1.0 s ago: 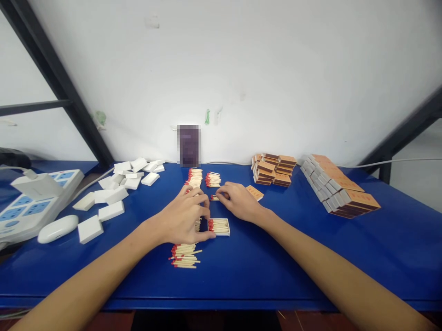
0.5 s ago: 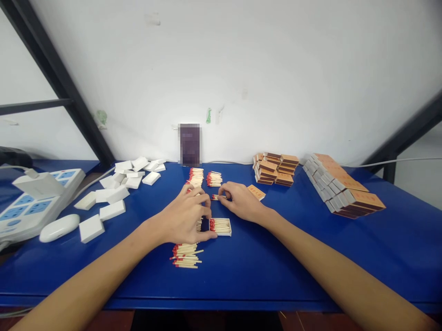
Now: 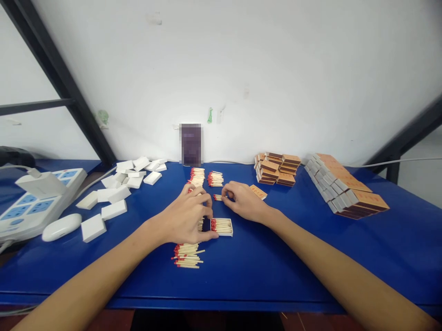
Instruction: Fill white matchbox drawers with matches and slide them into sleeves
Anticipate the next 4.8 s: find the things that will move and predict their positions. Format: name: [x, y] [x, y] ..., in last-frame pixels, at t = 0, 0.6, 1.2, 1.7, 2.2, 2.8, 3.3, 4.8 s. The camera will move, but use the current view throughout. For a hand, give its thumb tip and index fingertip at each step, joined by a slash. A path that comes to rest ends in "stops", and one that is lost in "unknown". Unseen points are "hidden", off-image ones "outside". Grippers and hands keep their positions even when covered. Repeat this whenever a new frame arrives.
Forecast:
small bunch of red-tipped matches: [218, 198] [219, 197] [219, 198] [219, 197] [218, 197] [220, 198] [222, 202] [222, 222]
right hand: [225, 198]/[225, 200] [221, 194]/[222, 196] [219, 190]/[215, 191] [223, 191]/[223, 198] [223, 198]/[222, 198] [222, 200]/[222, 198] [222, 202]/[224, 205] [222, 228]/[225, 229]

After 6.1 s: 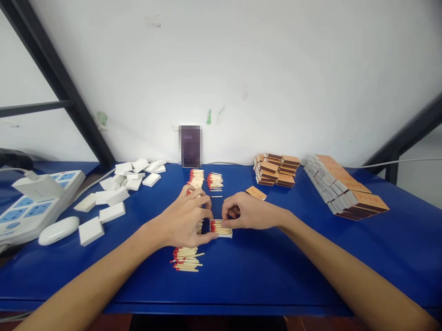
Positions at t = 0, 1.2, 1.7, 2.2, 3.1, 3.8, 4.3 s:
white matchbox drawer: [221, 230] [221, 230] [221, 223] [220, 221] [220, 222] [218, 211] [215, 204]
orange matchbox sleeve: [256, 193] [256, 193] [249, 192] [237, 218] [237, 220] [232, 212] [232, 206]
left hand: [218, 236]/[210, 223] [217, 237]/[216, 226] [219, 231]/[219, 216] [217, 230]/[216, 216] [218, 231]/[217, 220] [222, 216]/[220, 205] [217, 194]/[215, 196]
right hand: [224, 225]/[228, 226] [223, 226]/[224, 223] [247, 194]/[248, 188] [235, 233]/[225, 213] [232, 235]/[223, 217] [229, 222]/[224, 210] [227, 212]/[220, 200]

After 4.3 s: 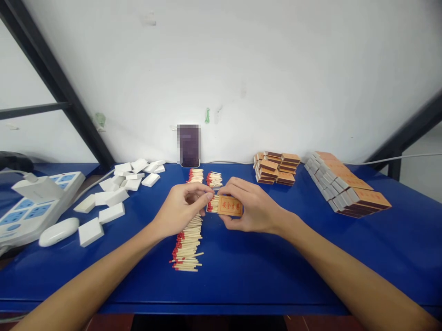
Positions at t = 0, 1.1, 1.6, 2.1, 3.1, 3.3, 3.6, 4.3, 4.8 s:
white matchbox drawer: [213, 204] [213, 201] [214, 203] [214, 210] [342, 224] [341, 220] [341, 221] hidden hidden
orange matchbox sleeve: [230, 206] [226, 202] [226, 205] [227, 212] [355, 224] [353, 220] [355, 221] stops
left hand: [216, 195]/[214, 196] [217, 197]/[216, 194] [219, 201]/[215, 195] [220, 214]/[215, 205] [206, 202]/[212, 204] [203, 199]/[207, 202] [207, 200]/[207, 202] [167, 175]/[165, 174] [160, 183]/[159, 181]
right hand: [226, 213]/[219, 200] [219, 208]/[217, 194] [220, 209]/[214, 196] [217, 216]/[213, 204] [350, 231]/[343, 222] [346, 226]/[343, 220] [347, 224]/[345, 218] [267, 170]/[266, 165] [263, 174]/[264, 166]

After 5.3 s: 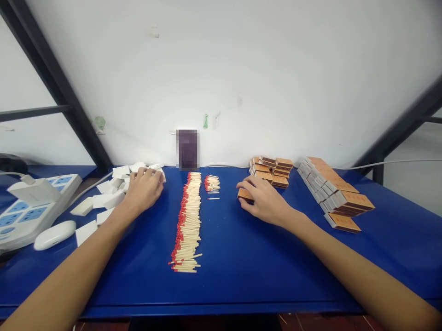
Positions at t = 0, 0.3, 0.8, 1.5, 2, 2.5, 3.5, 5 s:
white matchbox drawer: [162, 177] [214, 211] [223, 236] [219, 234] stops
small bunch of red-tipped matches: hidden hidden [213, 196] [218, 205] stops
left hand: [161, 181]/[161, 181] [214, 217]/[216, 211] [227, 250]/[227, 230] [220, 244]/[216, 228] stops
right hand: [242, 198]/[237, 190] [218, 201]/[214, 195] [217, 194]/[216, 197] [220, 192]/[217, 192] [217, 187]/[216, 188] [219, 198]/[219, 200] [219, 200]/[218, 204] [219, 195]/[216, 194]

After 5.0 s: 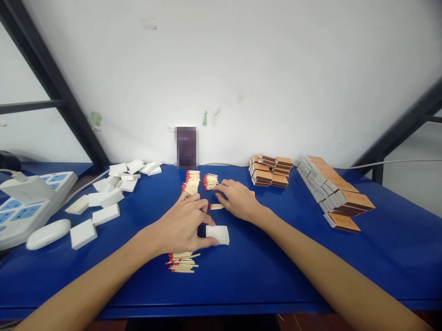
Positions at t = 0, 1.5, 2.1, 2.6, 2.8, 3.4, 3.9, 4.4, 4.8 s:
right hand: [217, 194]/[214, 193] [219, 197]/[219, 199] [220, 196]/[218, 198] [220, 197]/[219, 199] stops

